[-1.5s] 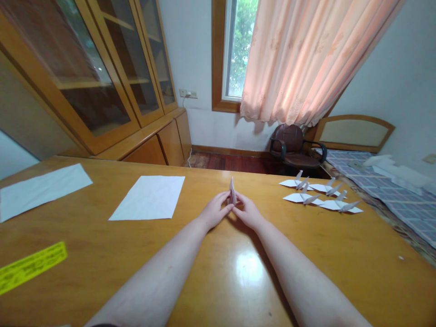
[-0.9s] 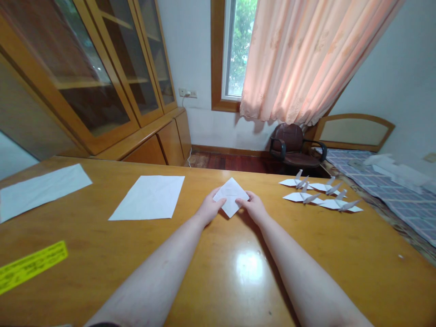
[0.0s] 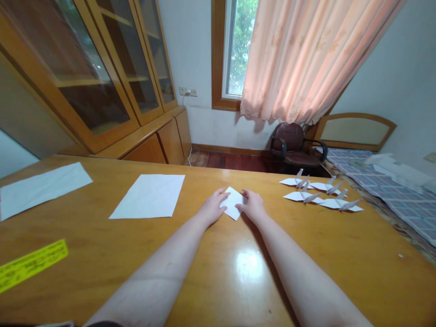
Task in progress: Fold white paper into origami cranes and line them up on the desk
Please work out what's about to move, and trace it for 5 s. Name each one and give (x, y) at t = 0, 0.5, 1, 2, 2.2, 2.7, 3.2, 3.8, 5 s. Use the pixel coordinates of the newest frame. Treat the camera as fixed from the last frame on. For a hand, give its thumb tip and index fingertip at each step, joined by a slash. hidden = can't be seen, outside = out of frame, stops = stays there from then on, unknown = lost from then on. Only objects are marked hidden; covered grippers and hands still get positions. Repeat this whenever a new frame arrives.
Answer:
left hand: (225, 208)/(230, 194) (221, 202)/(229, 200) (221, 201)/(226, 197) (224, 202)/(225, 202) (223, 202)/(225, 198) (229, 211)/(229, 200) (230, 210)/(229, 196) (228, 208)/(229, 196) (228, 208)/(235, 201)
right hand: (237, 205)/(241, 191) (234, 219)/(230, 199) (235, 224)/(230, 199) (233, 212)/(232, 209) (233, 213)/(231, 204) (231, 220)/(229, 198) (235, 205)/(238, 190) (240, 202)/(240, 192) (235, 211)/(236, 210)

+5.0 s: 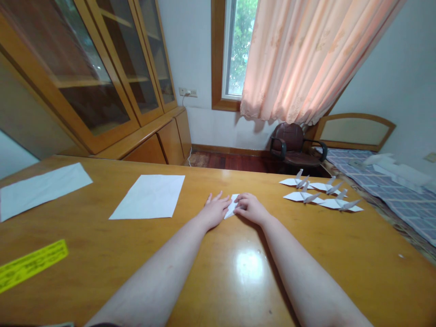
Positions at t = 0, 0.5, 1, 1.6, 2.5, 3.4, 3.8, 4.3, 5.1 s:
left hand: (228, 209)/(234, 201) (233, 214)/(239, 204) (231, 211)/(238, 206) (238, 223)/(240, 210) (238, 223)/(241, 218) (235, 215)/(235, 215) (235, 216)/(234, 215) (235, 216)/(233, 214) (235, 216)/(234, 208)
right hand: (235, 211)/(235, 210) (234, 211)/(236, 202) (238, 202)/(243, 191) (244, 198)/(248, 191) (240, 202)/(237, 193) (235, 211)/(237, 216) (233, 218)/(236, 217) stops

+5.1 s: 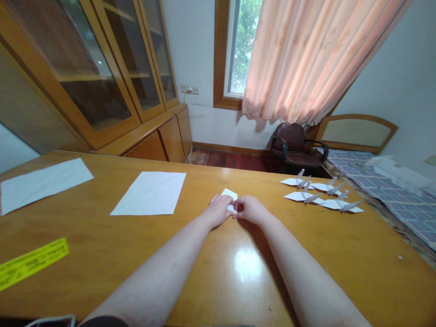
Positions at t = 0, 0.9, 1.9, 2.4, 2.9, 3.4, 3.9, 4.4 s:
partly folded white origami paper: (231, 199) (228, 202) (230, 203) (231, 202) (230, 203) (230, 203) (230, 209) (232, 214)
left hand: (235, 214)/(235, 207) (221, 199)/(221, 191) (227, 204)/(230, 200) (229, 207)/(232, 198) (229, 207)/(228, 193) (226, 204)/(227, 189) (225, 204)/(227, 187) (226, 205)/(229, 204)
right hand: (234, 218)/(236, 212) (235, 219)/(234, 211) (234, 219)/(229, 203) (233, 213)/(230, 206) (234, 206)/(234, 192) (234, 210)/(232, 199) (235, 208)/(234, 195) (237, 203)/(237, 205)

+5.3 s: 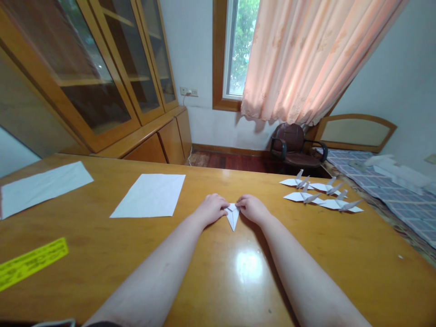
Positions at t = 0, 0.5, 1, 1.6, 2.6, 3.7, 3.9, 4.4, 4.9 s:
partly folded white origami paper: (232, 215) (232, 217) (233, 215) (231, 211) (231, 207) (233, 205) (232, 206) (231, 204) (231, 202)
left hand: (228, 213)/(230, 209) (230, 219)/(233, 209) (231, 220)/(227, 204) (231, 219)/(224, 204) (232, 213)/(230, 197) (226, 206)/(230, 198) (224, 205)/(230, 199) (233, 217)/(234, 208) (231, 211)/(232, 214)
right hand: (240, 206)/(234, 208) (235, 207)/(232, 208) (244, 209)/(243, 210) (237, 204)/(242, 206) (233, 208)/(233, 195) (241, 202)/(240, 189) (240, 201)/(234, 196) (236, 204)/(230, 200) (235, 205)/(231, 200)

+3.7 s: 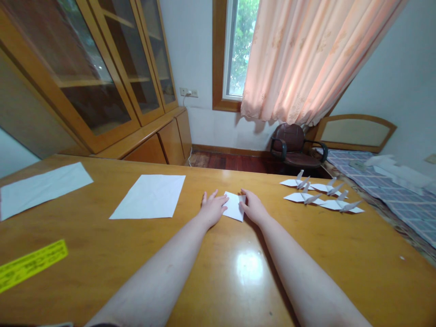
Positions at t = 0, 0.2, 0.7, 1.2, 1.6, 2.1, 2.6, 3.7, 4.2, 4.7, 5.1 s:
left hand: (226, 207)/(230, 199) (225, 206)/(231, 200) (233, 218)/(235, 209) (231, 212)/(233, 215) (232, 208)/(231, 211) (229, 203)/(229, 204) (233, 210)/(231, 198) (224, 203)/(227, 198) stops
right hand: (241, 202)/(241, 189) (241, 202)/(234, 197) (236, 205)/(230, 201) (235, 206)/(231, 201) (237, 202)/(231, 201) (235, 209)/(232, 199) (239, 204)/(237, 204) (239, 202)/(238, 204) (240, 197)/(242, 203) (242, 197)/(239, 203) (239, 202)/(237, 200)

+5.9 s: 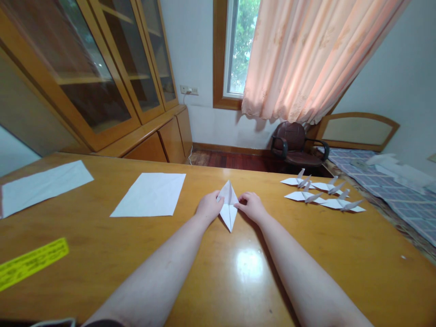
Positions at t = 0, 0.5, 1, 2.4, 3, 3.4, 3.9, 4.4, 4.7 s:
partly folded white origami paper: (228, 206) (229, 208) (230, 210) (233, 211) (235, 207) (235, 208) (233, 211) (233, 213) (238, 216)
left hand: (223, 198)/(224, 196) (224, 198)/(224, 195) (226, 199)/(227, 199) (228, 204)/(233, 196) (228, 203)/(234, 201) (228, 206)/(232, 198) (227, 208)/(230, 202) (231, 205)/(231, 201) (233, 205)/(233, 205)

